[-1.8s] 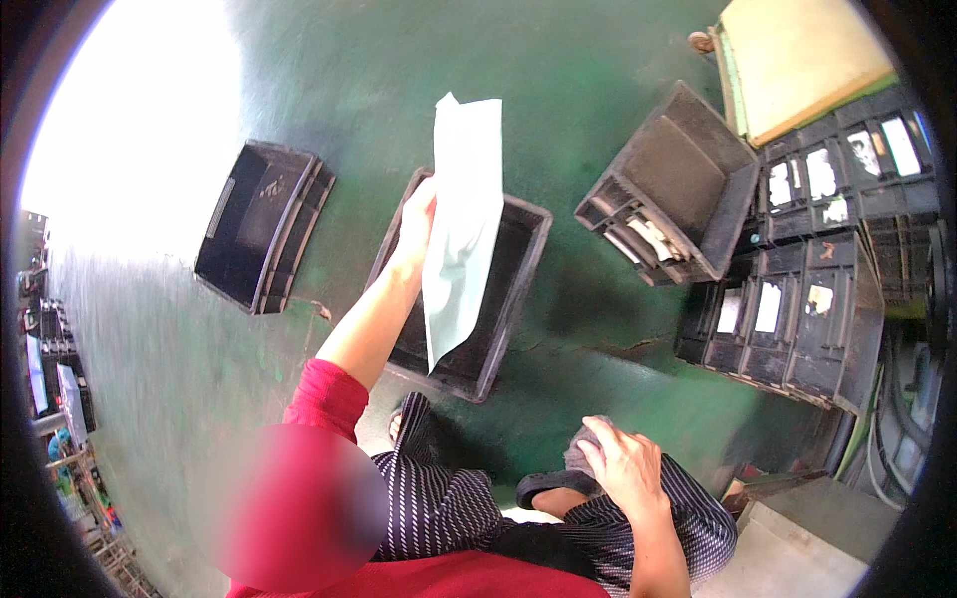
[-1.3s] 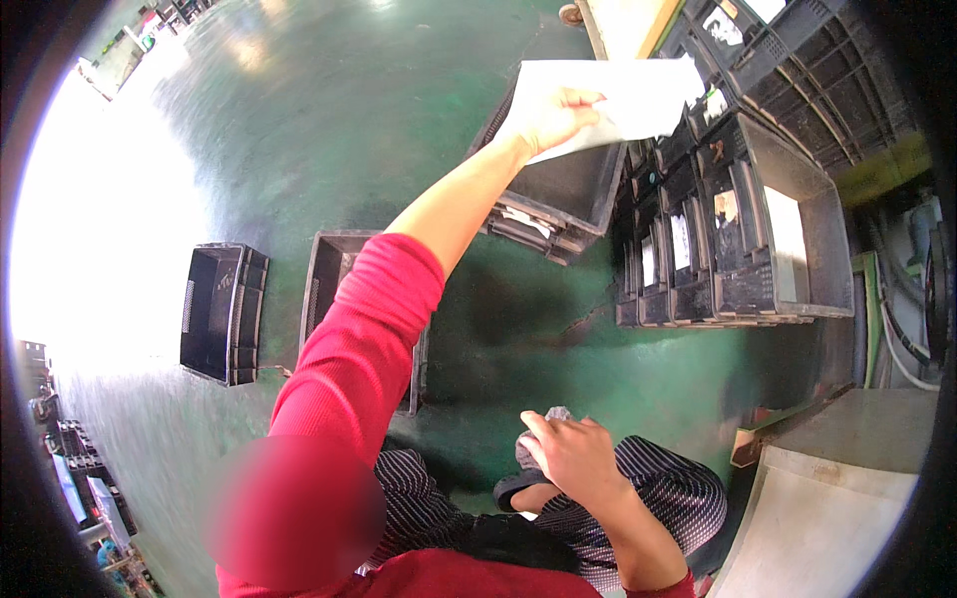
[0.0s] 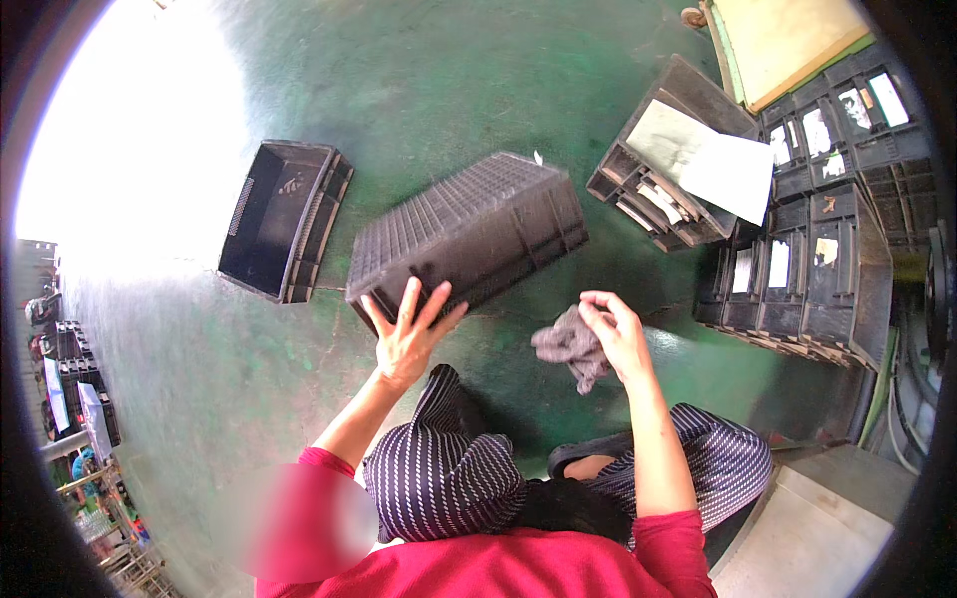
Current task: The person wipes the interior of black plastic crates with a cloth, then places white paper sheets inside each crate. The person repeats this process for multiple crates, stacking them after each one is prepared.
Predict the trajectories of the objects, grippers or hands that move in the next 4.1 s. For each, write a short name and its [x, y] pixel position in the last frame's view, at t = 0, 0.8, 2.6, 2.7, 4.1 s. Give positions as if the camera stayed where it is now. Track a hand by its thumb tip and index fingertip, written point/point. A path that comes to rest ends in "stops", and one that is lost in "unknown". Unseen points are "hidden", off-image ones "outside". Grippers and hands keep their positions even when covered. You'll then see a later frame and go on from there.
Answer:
black plastic crate: [467, 239] [488, 274] [499, 244] [472, 241] [498, 239]
gray cloth: [571, 347] [570, 354] [618, 290] [608, 279] [575, 271]
printed paper label: hidden hidden [489, 194] [458, 215] [527, 236]
left hand: [425, 327]/[461, 306] [386, 303]/[400, 294] [387, 340]/[396, 328] [381, 340]/[380, 321] [497, 228]/[481, 182]
right hand: [582, 307]/[582, 302] [594, 315]/[583, 313] [598, 267]/[590, 257] [600, 256]/[592, 247] [550, 204]/[554, 180]

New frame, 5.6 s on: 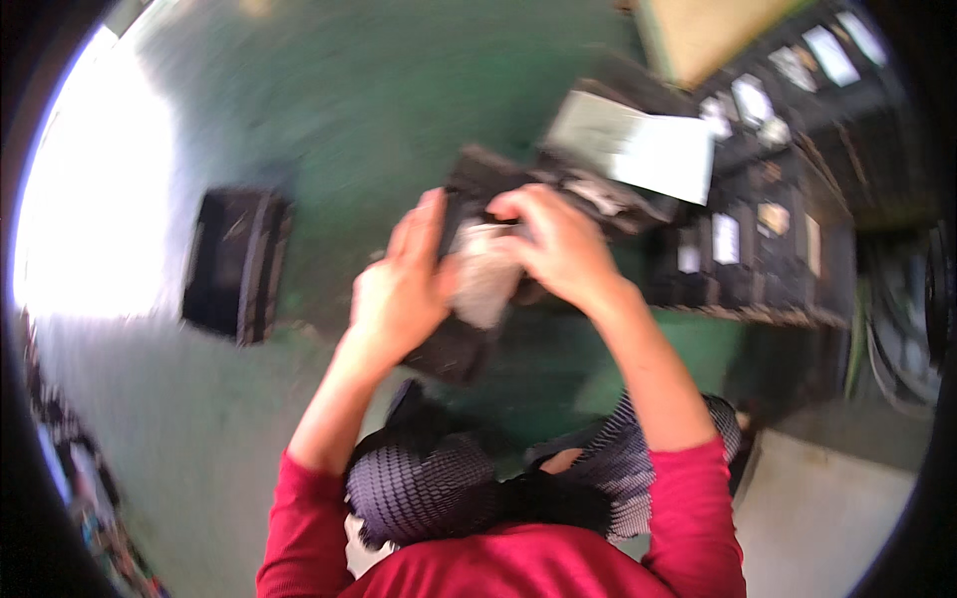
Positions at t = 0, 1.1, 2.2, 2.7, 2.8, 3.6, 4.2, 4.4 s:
black plastic crate: [467, 269] [475, 273] [466, 267] [475, 269] [480, 269] [470, 272] [398, 263] [411, 279]
gray cloth: [531, 287] [564, 275] [685, 251] [650, 228] [633, 249] [523, 342] [662, 227] [664, 225]
printed paper label: [484, 275] [499, 266] [640, 149] [595, 160] stops
white label with yellow marks: hidden hidden [483, 272] [491, 271] [496, 270] [486, 284] [685, 130] [689, 135]
left hand: [448, 262]/[430, 193] [463, 258]/[436, 195] [453, 263]/[427, 196] [454, 265]/[431, 201] [458, 264]/[435, 200] [470, 269]/[432, 204] [297, 309]/[314, 295] [315, 324]/[332, 310]
right hand: [500, 241]/[502, 217] [526, 267]/[516, 222] [675, 159]/[683, 147] [637, 175]/[629, 157] [609, 208]/[606, 196] [506, 271]/[517, 265] [671, 161]/[683, 137] [672, 160]/[684, 141]

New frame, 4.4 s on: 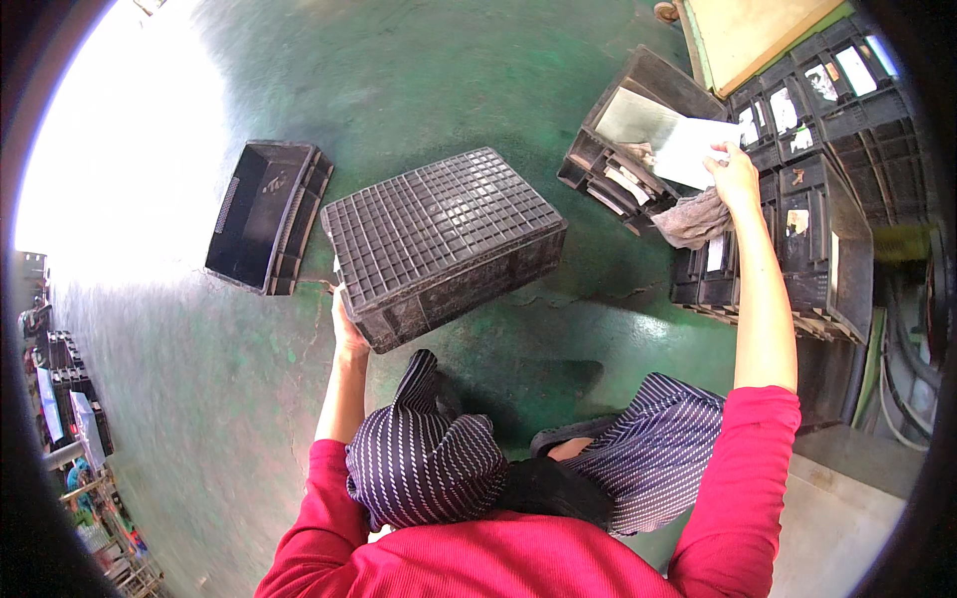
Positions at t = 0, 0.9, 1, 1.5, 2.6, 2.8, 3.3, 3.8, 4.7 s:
black plastic crate: [443, 247] [475, 234] [486, 251] [490, 259] [495, 271] [491, 270] [504, 272] stops
gray cloth: [692, 221] [718, 263] [728, 258] [652, 248] [443, 259] [551, 229] [561, 296] [534, 302] [469, 272]
left hand: [341, 280]/[360, 269] [429, 330]/[466, 312] [434, 329]/[471, 320] [404, 298]/[417, 265] [411, 257]/[391, 233] [413, 260]/[396, 234] [422, 260]/[407, 230] [422, 259]/[410, 227] [425, 243]/[410, 226]
right hand: [704, 159]/[715, 143] [777, 243]/[758, 244] [782, 245]/[771, 246] [770, 149]/[742, 141] [447, 289]/[439, 266] [532, 244]/[527, 232] [567, 309]/[563, 306] [552, 311]/[545, 307] [442, 282]/[433, 256]

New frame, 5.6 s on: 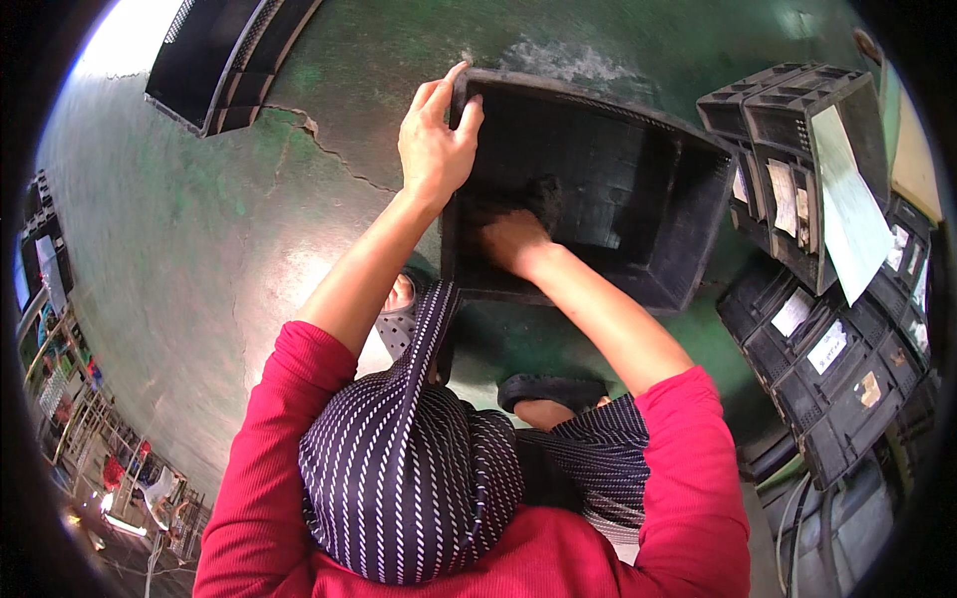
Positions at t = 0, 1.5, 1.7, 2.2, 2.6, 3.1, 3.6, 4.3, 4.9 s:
black plastic crate: [583, 194] [580, 203] [584, 207] [580, 207] [575, 206] [581, 193] [601, 171] [601, 168] [587, 188]
gray cloth: [526, 206] [621, 186] [627, 191] [613, 237] [523, 229] [606, 210] [607, 189] [459, 118] [689, 113]
left hand: [480, 99]/[466, 65] [474, 101]/[466, 66] [477, 100]/[470, 66] [475, 100]/[466, 66] [479, 102]/[472, 66] [480, 91]/[464, 60] [461, 108]/[468, 91] [421, 103]/[476, 108] [491, 135]/[473, 95]
right hand: [492, 244]/[484, 239] [642, 175]/[660, 159] [645, 178]/[665, 163] [621, 262]/[642, 246] [523, 245]/[546, 227] [606, 209]/[634, 182] [594, 182]/[610, 184] [461, 126]/[477, 120] [670, 107]/[675, 121]

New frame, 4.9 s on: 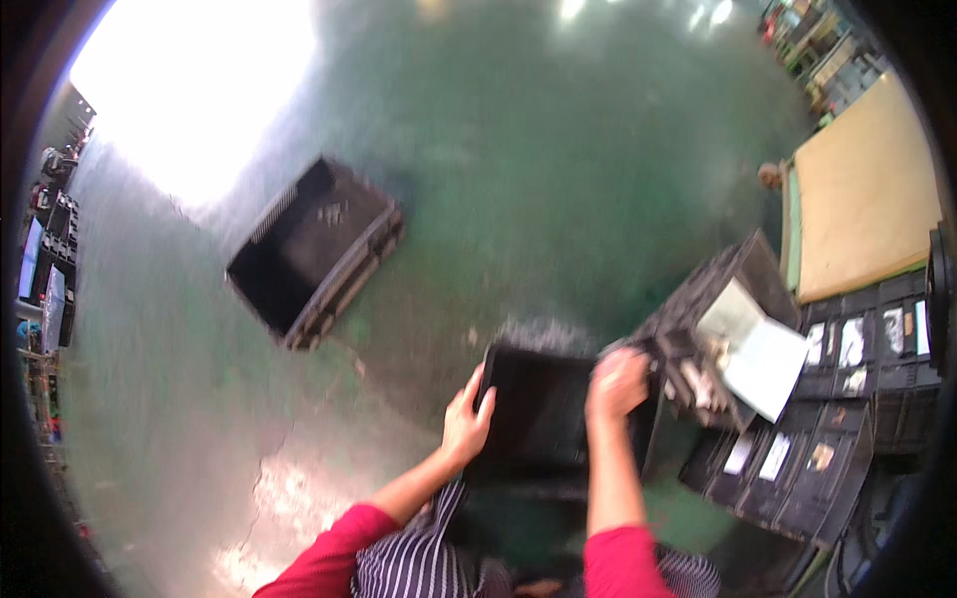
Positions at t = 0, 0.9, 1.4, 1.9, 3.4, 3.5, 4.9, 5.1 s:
black plastic crate: [556, 422] [570, 434] [565, 441] [564, 441] [605, 391] [598, 386] [584, 352] [591, 351]
gray cloth: [622, 353] [663, 380] [617, 501] [510, 479] [544, 395] [563, 394] [607, 311] [605, 351]
left hand: [493, 393]/[480, 365] [497, 391]/[486, 366] [497, 393]/[487, 369] [505, 391]/[494, 366] [660, 350]/[666, 293] [658, 344]/[661, 290] [671, 293]/[656, 259] [679, 300]/[665, 261]
right hand: [609, 353]/[613, 361] [654, 399]/[667, 389] [610, 514]/[626, 503] [513, 500]/[520, 485] [561, 396]/[559, 381] [571, 385]/[570, 368] [611, 349]/[609, 329] [618, 369]/[611, 352]

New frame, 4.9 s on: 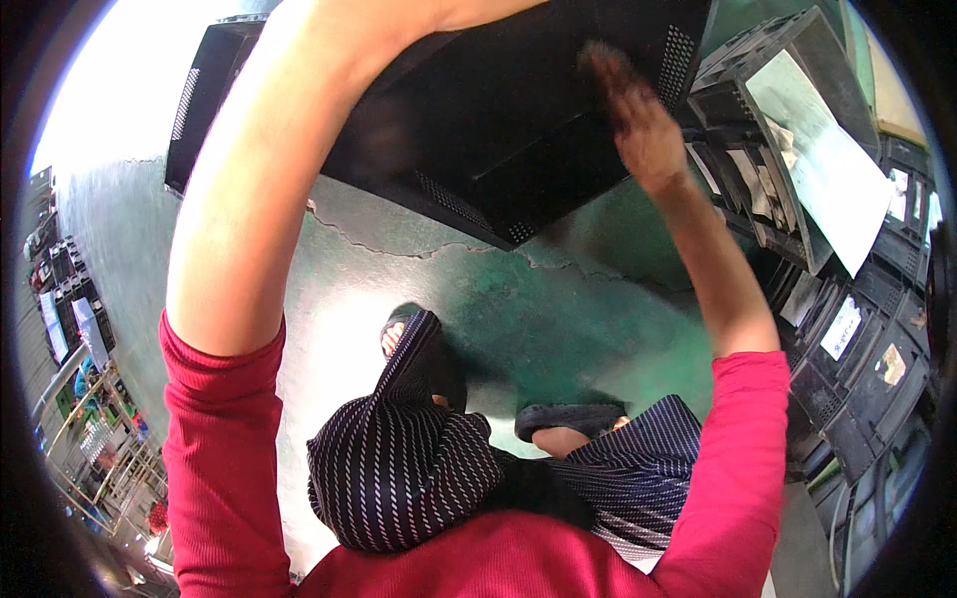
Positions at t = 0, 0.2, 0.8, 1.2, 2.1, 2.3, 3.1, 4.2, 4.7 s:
black plastic crate: [501, 97] [509, 92] [521, 136] [581, 156] [578, 126] [553, 110] [507, 206] stops
gray cloth: [601, 67] [611, 125] [614, 128] [658, 114] [532, 161] [561, 173] [510, 181] [410, 250] [534, 227]
left hand: outside outside [724, 39]/outside [763, 97]/[738, 28] [720, 19]/outside outside [391, 173]/[398, 153] [398, 143]/[398, 124] [423, 239]/[362, 217]
right hand: [614, 119]/[608, 91] [631, 149]/[620, 126] [611, 159]/[609, 134] [695, 84]/[677, 62] [514, 227]/[491, 192] [541, 240]/[526, 219] [422, 141]/[424, 136] [429, 293]/[429, 284] [525, 295]/[524, 284]

